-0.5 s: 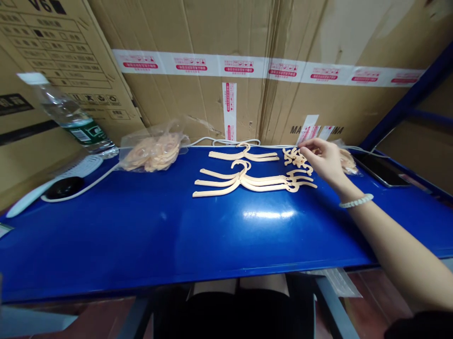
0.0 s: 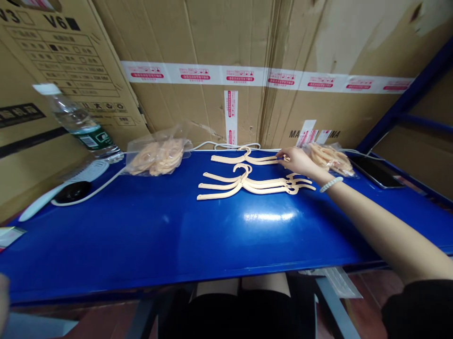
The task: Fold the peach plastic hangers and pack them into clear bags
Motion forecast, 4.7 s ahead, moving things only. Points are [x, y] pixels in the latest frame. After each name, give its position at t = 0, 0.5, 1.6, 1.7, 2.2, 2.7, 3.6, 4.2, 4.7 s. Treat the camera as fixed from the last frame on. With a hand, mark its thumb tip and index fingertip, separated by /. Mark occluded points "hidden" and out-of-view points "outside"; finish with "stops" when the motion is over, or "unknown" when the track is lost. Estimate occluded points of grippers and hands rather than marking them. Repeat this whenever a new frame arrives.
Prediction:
peach plastic hanger: [245, 158] [247, 157] [241, 175] [241, 175] [240, 174] [235, 169] [235, 169] [241, 174] [237, 169]
peach hanger end piece: hidden hidden hidden hidden [296, 162] [290, 151] [290, 159] [287, 162] [290, 158]
right hand: [280, 161]/[275, 159] [275, 163]/[275, 164] [301, 154]/[300, 154] [301, 158]/[298, 156] [296, 161]/[294, 165] [292, 144]/[293, 146] [278, 163]/[282, 169] [276, 172]/[281, 172] [274, 168]/[279, 170]

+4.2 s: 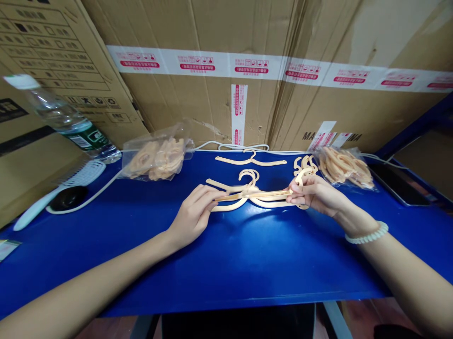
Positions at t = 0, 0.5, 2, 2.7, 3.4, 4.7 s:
peach plastic hanger: [248, 191] [244, 186] [248, 201] stops
peach hanger end piece: [302, 177] [305, 174] [306, 204] [308, 203] [312, 205] [312, 205]
left hand: [215, 199]/[228, 196] [215, 200]/[229, 195] [217, 206]/[218, 209] [220, 210]/[220, 210] [220, 210]/[225, 198] [213, 195]/[217, 192]
right hand: [288, 190]/[293, 189] [287, 187]/[292, 187] [310, 202]/[310, 202] [311, 200]/[314, 199] [325, 162]/[329, 159] [324, 166]/[325, 167]

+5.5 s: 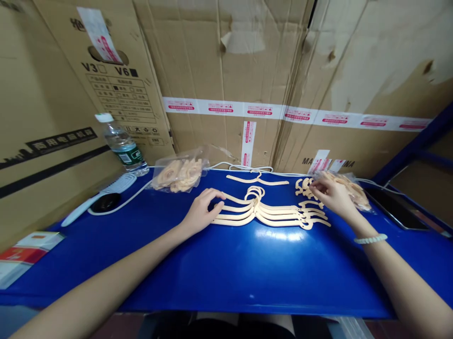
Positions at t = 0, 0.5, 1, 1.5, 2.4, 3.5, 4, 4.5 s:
peach plastic hanger: [258, 179] [258, 179] [261, 179] [274, 171] [248, 199] [243, 197] [246, 196] [249, 200]
peach hanger end piece: hidden hidden hidden hidden [301, 188] [291, 180] [300, 194] [295, 194]
left hand: [221, 201]/[224, 201] [221, 202]/[225, 201] [222, 202]/[225, 201] [221, 202]/[224, 190] [229, 212]/[238, 208] [227, 209]/[236, 202] stops
right hand: [310, 187]/[311, 189] [287, 186]/[280, 182] [288, 187]/[288, 188] [296, 195]/[302, 197] [303, 190]/[297, 189] [293, 190]/[294, 190] [288, 195]/[289, 199] [286, 201]/[291, 205]

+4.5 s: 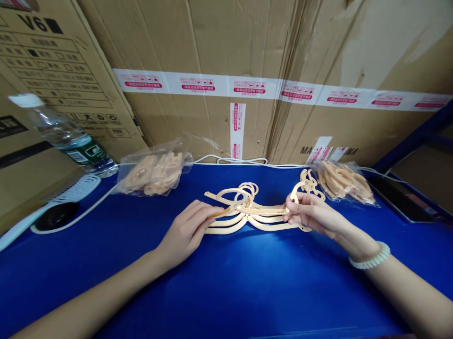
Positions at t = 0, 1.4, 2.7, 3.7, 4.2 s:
peach plastic hanger: [239, 207] [248, 231] [247, 223] stops
peach hanger end piece: [296, 193] [313, 232] [314, 227] stops
small peach plastic hooks: [309, 182] [309, 182] [306, 180] [297, 180] [285, 178]
left hand: [211, 217]/[224, 212] [219, 239]/[219, 243] [222, 238]/[229, 215] stops
right hand: [286, 205]/[291, 207] [316, 228]/[315, 229] [326, 192]/[302, 187] [299, 184]/[299, 185] [297, 184]/[277, 174]

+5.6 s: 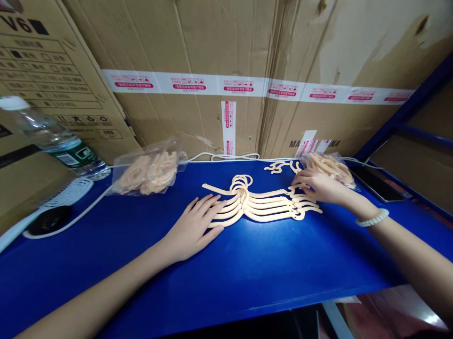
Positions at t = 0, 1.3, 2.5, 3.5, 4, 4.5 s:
peach hanger end piece: [304, 212] [304, 212] [304, 212] [317, 207] [307, 209] [307, 209]
left hand: [222, 225]/[226, 205] [222, 224]/[227, 204] [222, 224]/[226, 204] [238, 211]/[229, 188] [234, 213]/[229, 190] [234, 213]/[229, 190]
right hand: [303, 187]/[292, 188] [305, 181]/[299, 183] [291, 169]/[279, 171] [267, 211]/[265, 187] [293, 174]/[306, 175] [290, 176]/[297, 171]

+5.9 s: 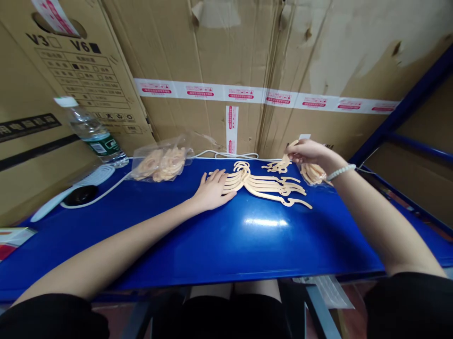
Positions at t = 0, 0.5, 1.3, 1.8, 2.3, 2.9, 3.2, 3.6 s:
peach plastic hanger: [244, 186] [244, 186] [244, 186] [244, 186] [243, 184] [261, 178] [260, 182] [260, 185]
peach hanger end piece: [289, 155] [245, 195] [200, 172] [193, 175] [188, 178] [192, 176] [195, 177] [197, 177]
left hand: [234, 191]/[229, 174] [243, 207]/[242, 204] [213, 179]/[207, 185] [210, 179]/[203, 184] [212, 183]/[207, 185] [208, 180]/[203, 184] [209, 184]/[205, 188] [210, 183]/[206, 187]
right hand: [282, 153]/[288, 155] [245, 192]/[249, 192] [253, 198]/[250, 181] [268, 187]/[265, 187] [266, 189]/[268, 192] [274, 186]/[275, 186] stops

